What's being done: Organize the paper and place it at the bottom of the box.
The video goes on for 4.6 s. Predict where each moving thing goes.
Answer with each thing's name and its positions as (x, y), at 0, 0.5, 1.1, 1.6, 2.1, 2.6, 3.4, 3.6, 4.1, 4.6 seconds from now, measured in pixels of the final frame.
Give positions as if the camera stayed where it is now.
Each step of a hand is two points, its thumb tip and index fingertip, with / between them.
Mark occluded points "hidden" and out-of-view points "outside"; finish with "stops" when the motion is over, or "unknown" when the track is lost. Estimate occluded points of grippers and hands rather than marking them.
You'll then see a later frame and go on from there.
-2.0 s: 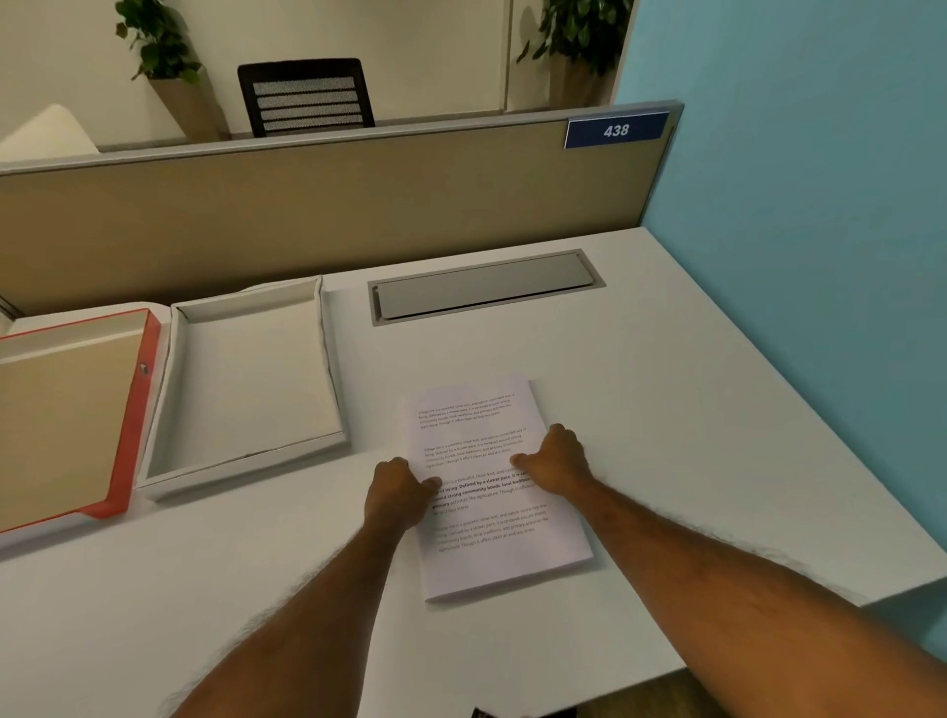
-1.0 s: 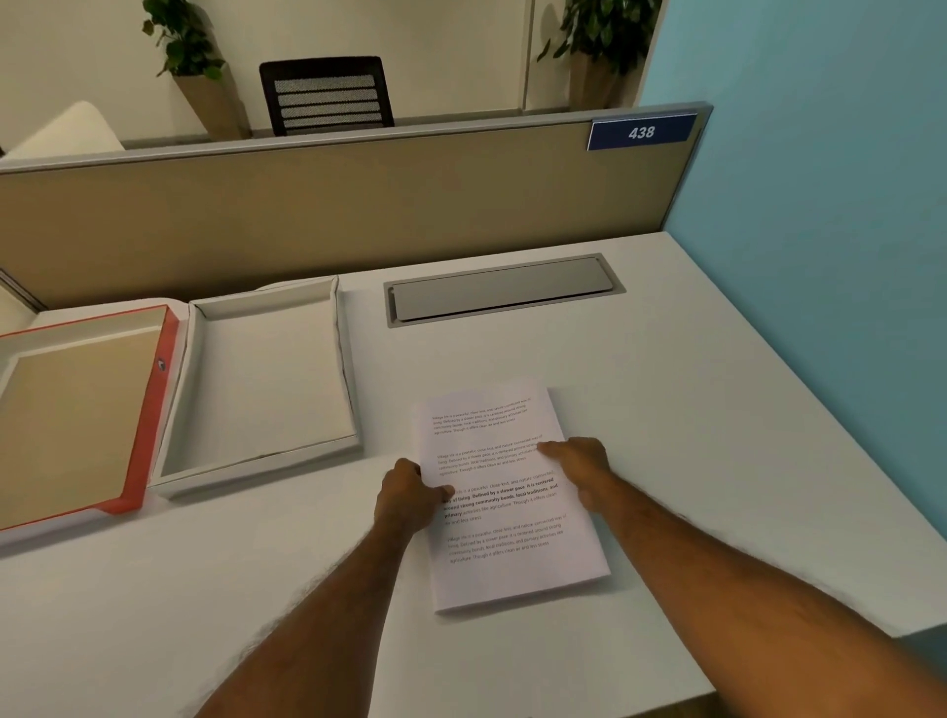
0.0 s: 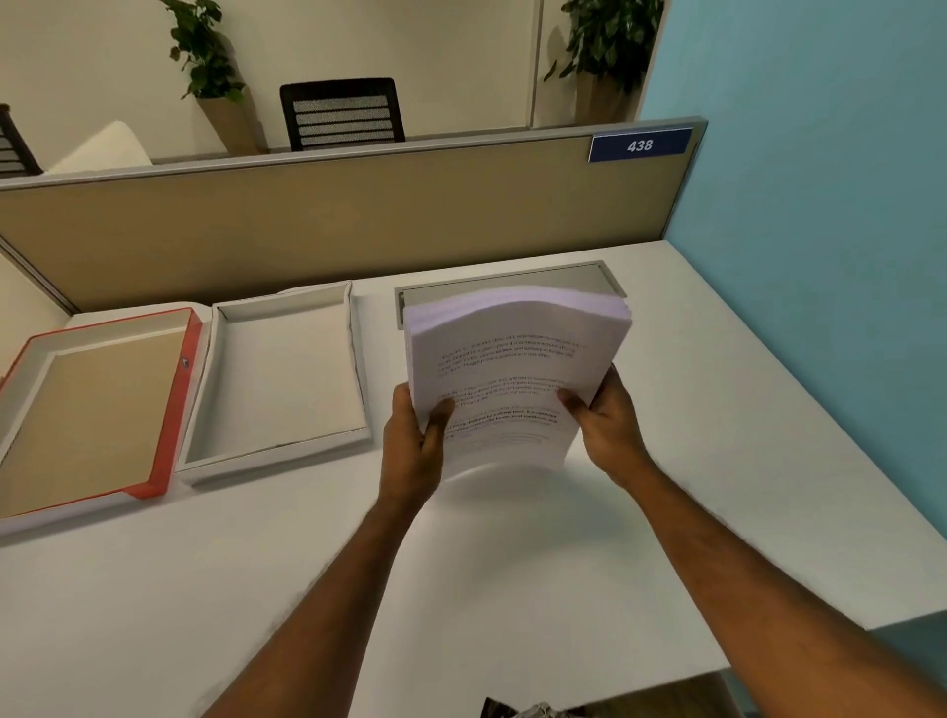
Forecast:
stack of printed paper: (507, 397) (485, 421) (481, 409) (489, 406) (480, 399) (462, 420) (309, 371) (279, 356) (271, 361) (278, 368)
left hand: (445, 402)/(432, 387) (420, 379)/(411, 368) (410, 378)/(408, 369) (430, 417)/(419, 395) (420, 415)/(416, 407) (395, 415)/(395, 421) (231, 357)/(241, 376) (203, 343)/(213, 363) (217, 350)/(214, 365) (229, 373)/(227, 380)
right hand: (557, 393)/(569, 365) (539, 361)/(550, 341) (542, 350)/(541, 345) (542, 395)/(551, 375) (534, 400)/(538, 387) (511, 401)/(515, 400) (354, 339)/(367, 343) (319, 324)/(336, 330) (305, 338)/(322, 342) (309, 363)/(331, 356)

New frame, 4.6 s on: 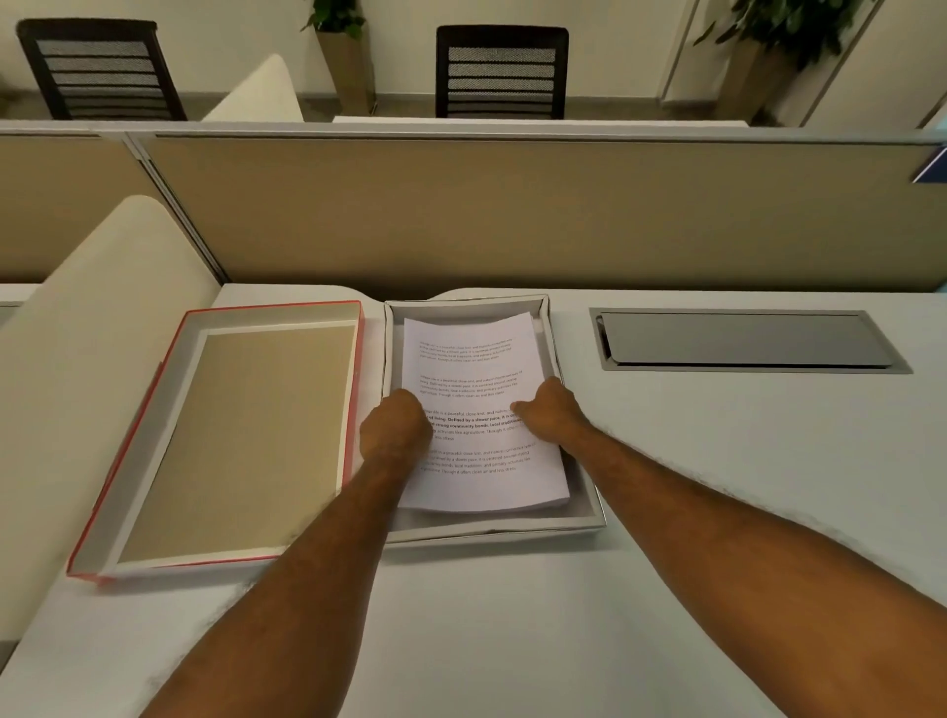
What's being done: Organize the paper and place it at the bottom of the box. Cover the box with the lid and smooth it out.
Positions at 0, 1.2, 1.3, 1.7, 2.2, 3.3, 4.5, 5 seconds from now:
stack of printed paper: (476, 410) (457, 452) stops
orange-edged box lid: (237, 432) (237, 432) (237, 432) (252, 427) (251, 414) (241, 408) (292, 317) (422, 355)
left hand: (420, 407)/(412, 413) (257, 524)/(184, 488) (237, 537)/(158, 504) (210, 555)/(80, 584) (210, 525)/(97, 529) (164, 491)/(137, 500) (164, 443)/(225, 419) (324, 451)/(333, 435)
right hand: (512, 408)/(532, 398) (297, 535)/(343, 464) (283, 539)/(333, 464) (281, 557)/(350, 488) (294, 533)/(331, 496) (315, 508)/(318, 461) (238, 264)/(308, 222) (532, 350)/(524, 346)

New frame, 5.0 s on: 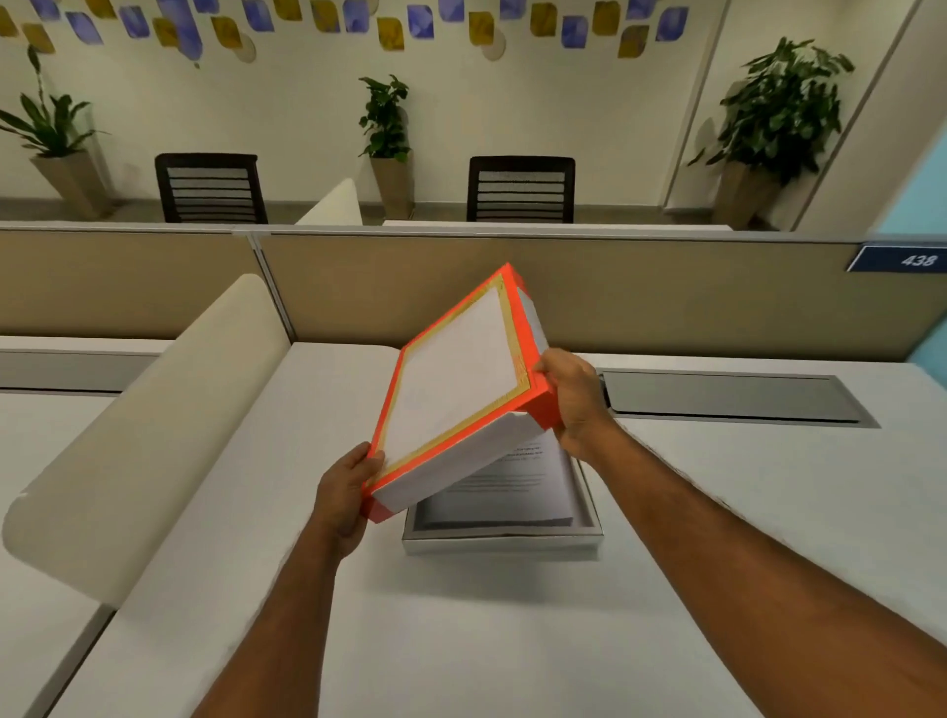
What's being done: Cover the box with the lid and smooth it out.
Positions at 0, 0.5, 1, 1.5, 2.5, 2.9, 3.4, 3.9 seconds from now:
orange-edged box lid: (456, 385) (493, 420) (496, 433) (499, 443) (495, 451) (495, 443) stops
left hand: (379, 453)/(384, 444) (418, 465)/(400, 444) (427, 489)/(405, 459) (438, 512)/(410, 473) (464, 407)/(450, 386) (468, 451)/(448, 424) (464, 482)/(443, 448) (474, 469)/(452, 438)
right hand: (535, 367)/(531, 369) (577, 447)/(575, 422) (573, 483)/(580, 452) (570, 504)/(586, 467) (526, 402)/(541, 377) (524, 454)/(538, 422) (531, 481)/(550, 446) (548, 476)/(567, 440)

